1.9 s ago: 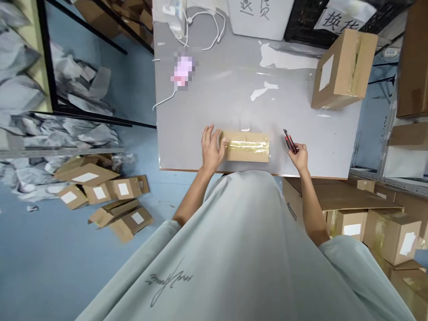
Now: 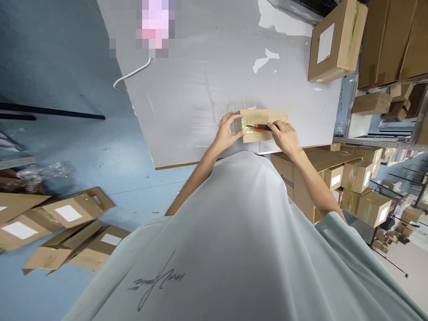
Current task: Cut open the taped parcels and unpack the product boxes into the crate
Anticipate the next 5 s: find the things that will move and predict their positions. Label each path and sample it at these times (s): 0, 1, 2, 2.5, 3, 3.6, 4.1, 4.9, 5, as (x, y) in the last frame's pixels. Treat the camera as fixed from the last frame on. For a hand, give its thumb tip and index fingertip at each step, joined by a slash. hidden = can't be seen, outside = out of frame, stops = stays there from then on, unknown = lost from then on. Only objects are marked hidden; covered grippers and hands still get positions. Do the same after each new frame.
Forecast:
small oblong taped cardboard parcel: (263, 125) (270, 124) (274, 120) (269, 122) (280, 121) (277, 114) stops
red and black utility knife: (261, 127) (260, 123) (309, 115) (295, 125) (296, 119) (289, 122) (267, 123) (263, 121) (263, 121)
left hand: (246, 133)/(242, 118) (250, 133)/(241, 117) (248, 123)/(235, 116) (230, 122)/(216, 116) (253, 121)/(246, 112) (253, 102)/(252, 99) (252, 103)/(253, 101) (255, 102)/(255, 102) (255, 102)/(255, 102)
right hand: (275, 130)/(266, 125) (260, 127)/(250, 123) (304, 120)/(302, 114) (281, 123)/(278, 124) (287, 124)/(290, 114) (279, 126)/(282, 117) (263, 131)/(263, 115) stops

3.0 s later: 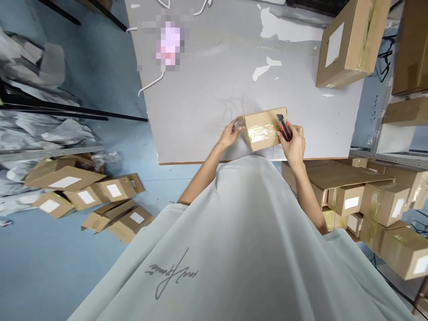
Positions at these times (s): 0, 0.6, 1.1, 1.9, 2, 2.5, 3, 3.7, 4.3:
small oblong taped cardboard parcel: (263, 128) (252, 121) (252, 120) (249, 120) (248, 120) (248, 120) (251, 122) (267, 116) (269, 113)
red and black utility knife: (284, 128) (273, 130) (247, 131) (241, 129) (241, 129) (242, 133) (244, 144) (285, 127) (282, 119)
left hand: (244, 128)/(241, 118) (240, 109)/(240, 105) (239, 110)/(240, 108) (240, 109)/(240, 108) (240, 108)/(240, 109) (240, 110)/(241, 110) (239, 110)/(240, 110) (279, 122)/(278, 112) (278, 121)/(277, 112)
right hand: (278, 133)/(284, 122) (260, 134)/(270, 124) (243, 139)/(247, 121) (242, 139)/(246, 120) (242, 140)/(246, 120) (247, 146)/(246, 127) (249, 162)/(248, 143) (287, 134)/(288, 119) (278, 129)/(284, 109)

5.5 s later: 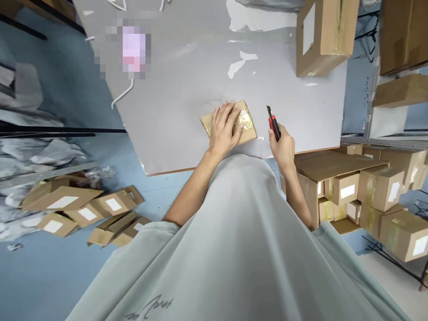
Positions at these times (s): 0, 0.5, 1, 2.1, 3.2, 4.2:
small oblong taped cardboard parcel: (229, 123) (209, 134) (234, 131) (233, 129) (227, 130) (248, 128)
red and black utility knife: (274, 124) (248, 126) hidden (213, 133) (277, 125) (269, 120)
left hand: (244, 126)/(241, 112) (185, 148)/(184, 134) (206, 134)/(209, 127) (213, 139)/(211, 127) (202, 134)/(198, 126) (227, 129)/(228, 122)
right hand: (270, 130)/(273, 124) (244, 122)/(246, 129) unknown

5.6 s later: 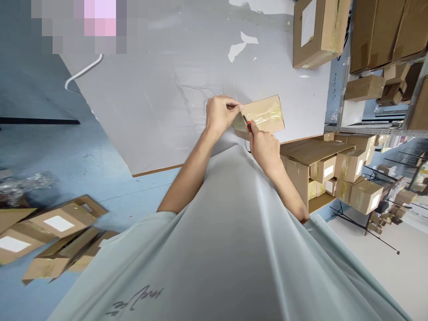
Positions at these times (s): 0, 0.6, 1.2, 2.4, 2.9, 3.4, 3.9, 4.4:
red and black utility knife: (249, 126) (248, 128) (249, 132) (284, 117) (282, 115) (283, 114) (283, 113) (285, 120)
left hand: (241, 107)/(243, 107) (242, 110)/(244, 111) (241, 111)/(242, 112) (278, 119)/(275, 110) stops
right hand: (251, 133)/(252, 120) (254, 137)/(252, 125) (259, 141)/(252, 134) (286, 119)/(282, 109) (283, 120)/(283, 105) (282, 120)/(285, 104) (282, 121)/(285, 106) (287, 126)/(286, 113)

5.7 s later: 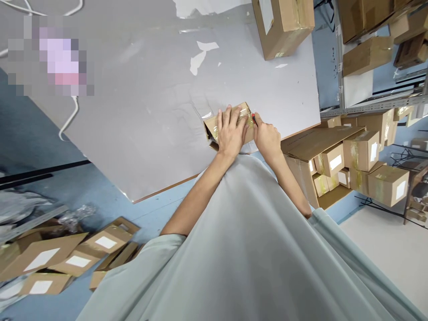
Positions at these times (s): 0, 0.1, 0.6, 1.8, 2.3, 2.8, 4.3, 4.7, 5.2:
small oblong taped cardboard parcel: (229, 127) (230, 129) (231, 126) (236, 124) (209, 137) (214, 134) (213, 132) (211, 129) (213, 134)
red and black utility knife: (254, 119) (256, 124) (258, 131) (271, 120) (245, 119) (251, 119) (259, 126) stops
left hand: (250, 124)/(250, 119) (249, 124)/(249, 120) (249, 124)/(249, 117) (233, 125)/(217, 111) (185, 144)/(172, 142) unknown
right hand: (255, 128)/(258, 113) (257, 130)/(258, 117) (263, 140)/(261, 129) (265, 116)/(268, 125) (237, 115)/(238, 118) (245, 120)/(244, 117) (208, 94)/(210, 86) (221, 136)/(222, 136) (249, 139)/(249, 126)

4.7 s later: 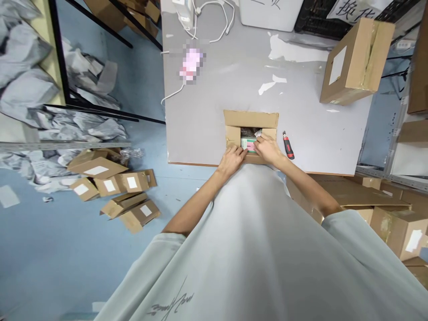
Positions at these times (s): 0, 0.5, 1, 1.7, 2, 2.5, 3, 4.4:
small oblong taped cardboard parcel: (251, 136) (250, 141) (251, 141) (252, 140) (251, 141) (251, 146) stops
green and pink product box: (249, 144) (249, 144) (256, 146) (258, 143) (258, 140) (249, 123) (239, 120) (238, 128)
left hand: (243, 159)/(248, 150) (226, 156)/(222, 150) (253, 146)/(259, 141) (251, 149)/(257, 140) (251, 148)/(258, 139) (245, 126)/(236, 119) (241, 124)/(225, 114) (230, 125)/(238, 111)
right hand: (255, 146)/(256, 146) (277, 158)/(281, 147) (274, 159)/(275, 149) (271, 157)/(270, 151) (272, 156)/(271, 152) (257, 152)/(263, 145) (240, 148)/(260, 128) (258, 153)/(250, 146)

